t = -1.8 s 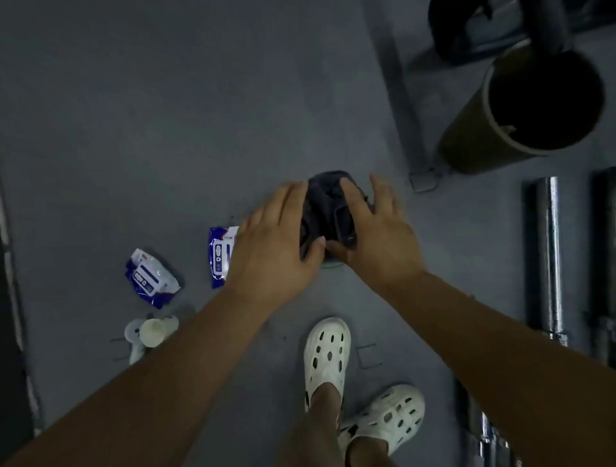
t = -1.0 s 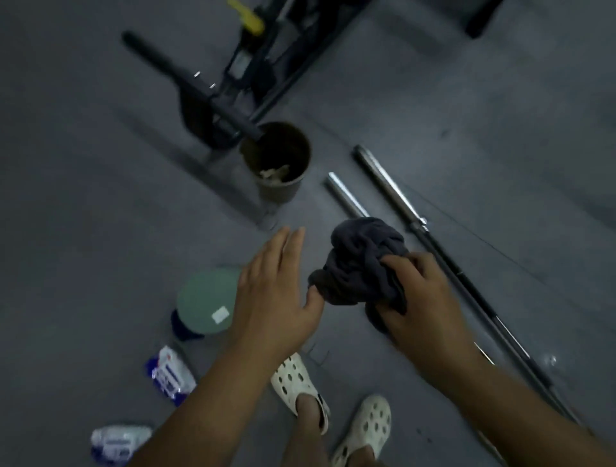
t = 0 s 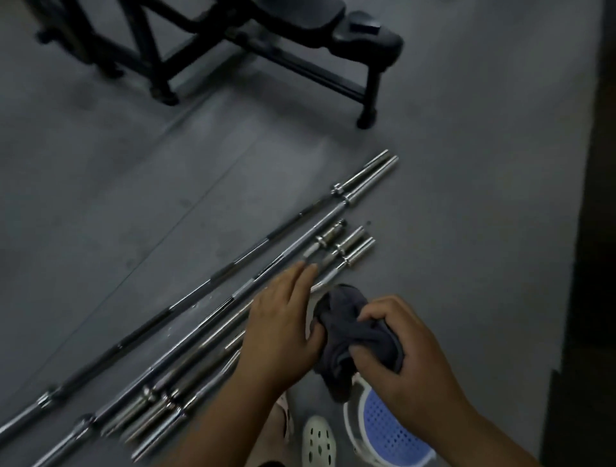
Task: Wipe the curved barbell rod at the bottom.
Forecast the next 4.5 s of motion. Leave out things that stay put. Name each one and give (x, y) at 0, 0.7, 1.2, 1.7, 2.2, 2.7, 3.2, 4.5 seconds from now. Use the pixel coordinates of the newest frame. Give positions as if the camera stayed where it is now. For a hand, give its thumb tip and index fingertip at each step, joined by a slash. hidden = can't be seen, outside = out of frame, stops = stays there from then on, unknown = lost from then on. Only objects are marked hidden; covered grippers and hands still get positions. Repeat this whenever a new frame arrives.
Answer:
dark gray towel: (346, 335) (376, 189) (397, 223) (385, 287) (365, 302) (360, 310) (359, 309) (349, 302)
left hand: (327, 319)/(315, 264) (386, 220)/(381, 212) (370, 246)/(351, 225) (344, 272)/(335, 253) (340, 279)/(335, 263) (332, 297)/(325, 282) (327, 283)/(326, 274) (323, 286)/(324, 281)
right hand: (350, 341)/(354, 330) (370, 188)/(379, 153) (402, 228)/(404, 210) (362, 267)/(363, 265) (355, 264)/(350, 255) (339, 280)/(333, 272) (342, 283)/(335, 269) (341, 273)/(346, 271)

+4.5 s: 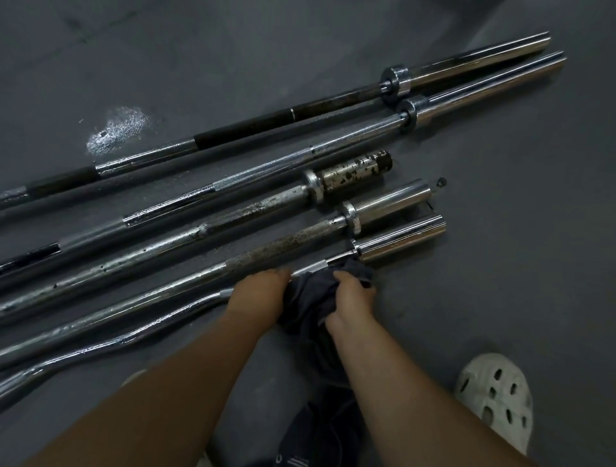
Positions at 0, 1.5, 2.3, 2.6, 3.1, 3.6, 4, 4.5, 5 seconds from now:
dark gray towel: (322, 351) (326, 382) (330, 383) (330, 378) (331, 375) (329, 374) (332, 366) (329, 399) (328, 399)
left hand: (275, 291)/(283, 278) (273, 291)/(273, 281) (291, 341)/(269, 284) (285, 340)/(268, 283) (275, 327)/(264, 281) (275, 329)/(263, 281) (274, 332)/(264, 280) (283, 329)/(266, 280) (273, 323)/(264, 279)
right hand: (328, 275)/(345, 272) (316, 309)/(294, 269) (323, 310)/(310, 266) (334, 302)/(327, 261) (335, 301)/(328, 258) (324, 293)/(324, 256) (331, 274)/(329, 238) (286, 301)/(272, 276) (293, 309)/(279, 276)

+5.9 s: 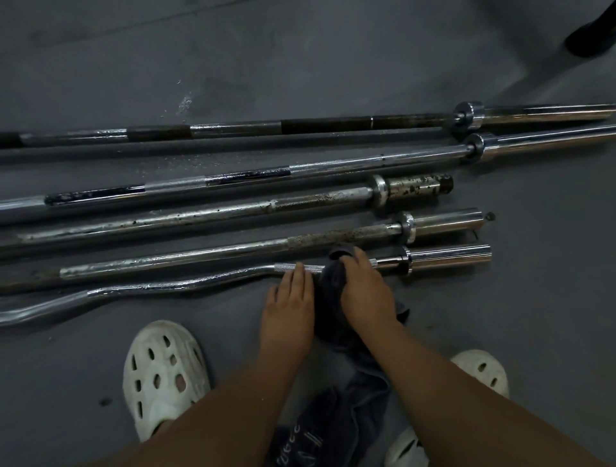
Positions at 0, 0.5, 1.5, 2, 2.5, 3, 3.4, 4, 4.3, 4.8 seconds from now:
dark gray towel: (358, 371) (359, 360) (352, 378) (357, 363) (357, 364) (358, 358) (359, 360) (352, 362) (354, 388) (359, 383)
left hand: (307, 311)/(303, 272) (310, 303)/(305, 264) (303, 309)/(305, 264) (302, 310)/(305, 264) (303, 310)/(304, 265) (300, 306)/(305, 264) (302, 307)/(305, 264) (296, 303)/(292, 262) stops
right hand: (347, 282)/(339, 258) (364, 283)/(352, 258) (324, 281)/(319, 285) (385, 279)/(377, 263) (336, 285)/(344, 261) (352, 289)/(345, 261) (337, 296)/(323, 264) (340, 304)/(346, 261) (322, 320)/(318, 277) (315, 301)/(314, 256)

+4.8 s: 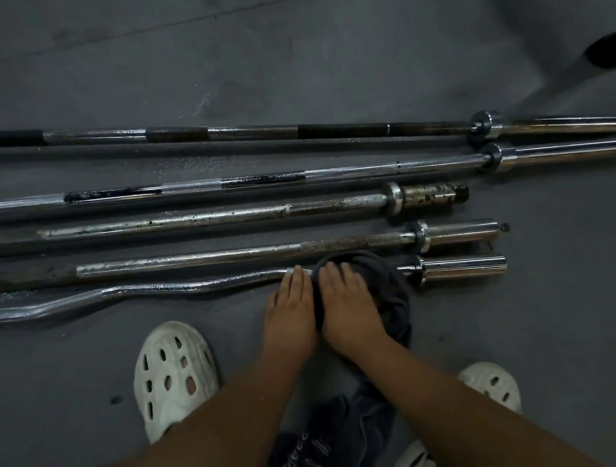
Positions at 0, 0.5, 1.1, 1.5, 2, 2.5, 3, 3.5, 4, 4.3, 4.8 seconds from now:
dark gray towel: (371, 393) (368, 363) (366, 372) (366, 372) (361, 373) (368, 367) (371, 361) (371, 356) (370, 361) (365, 362) (368, 354)
right hand: (327, 308)/(328, 262) (372, 290)/(379, 261) (372, 271)/(382, 276) (363, 281)/(374, 275) (359, 304)/(359, 267) (367, 294)/(369, 264) (388, 299)/(391, 257) (381, 296)/(380, 253) (356, 299)/(360, 256) (360, 296)/(360, 255) (373, 299)/(375, 261)

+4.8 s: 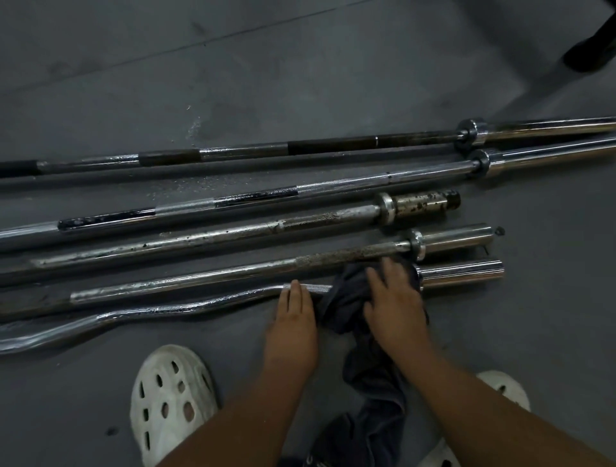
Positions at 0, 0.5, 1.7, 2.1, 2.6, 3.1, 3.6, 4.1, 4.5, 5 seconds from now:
dark gray towel: (370, 368) (368, 376) (384, 335) (364, 373) (393, 349) (367, 363) (360, 376) (370, 373) (369, 374) (364, 375)
left hand: (303, 322)/(301, 279) (308, 325)/(310, 276) (289, 336)/(281, 304) (293, 328)/(285, 286) (313, 335)/(313, 296) (306, 320)/(309, 273) (315, 332)/(319, 285) (326, 332)/(334, 286) (325, 331)/(333, 286) (313, 340)/(317, 298)
right hand: (372, 311)/(371, 271) (346, 321)/(330, 280) (313, 319)/(307, 274) (326, 313)/(317, 268) (317, 328)/(317, 290) (363, 304)/(369, 285) (344, 295)/(351, 294) (381, 289)/(371, 288) (394, 291)/(397, 279) (365, 306)/(358, 276)

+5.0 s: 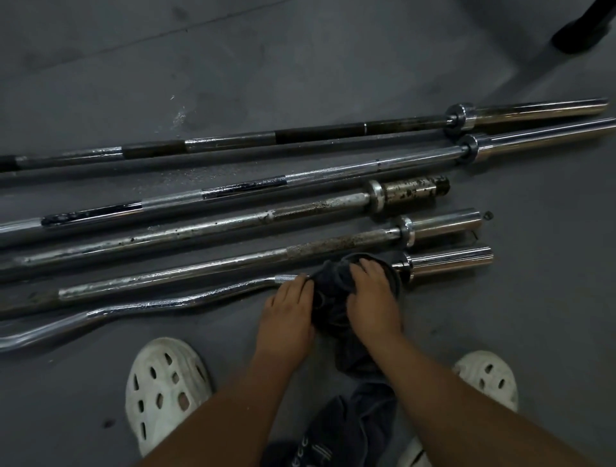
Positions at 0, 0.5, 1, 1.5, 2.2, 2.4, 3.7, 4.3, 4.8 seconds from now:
dark gray towel: (356, 361) (364, 362) (365, 379) (358, 374) (356, 369) (355, 373) (349, 368) (357, 364) (350, 401)
left hand: (306, 329)/(309, 288) (308, 318)/(312, 274) (257, 326)/(299, 288) (214, 343)/(256, 296) (213, 340)/(238, 289) (200, 334)/(228, 287) (229, 348)/(242, 303) (232, 343)/(244, 298) (235, 346)/(246, 295)
right hand: (356, 294)/(349, 265) (373, 299)/(368, 260) (341, 304)/(326, 270) (357, 294)/(350, 266) (341, 288)/(330, 266) (320, 313)/(326, 269) (304, 299)/(286, 276) (369, 297)/(363, 274) (294, 302)/(281, 277)

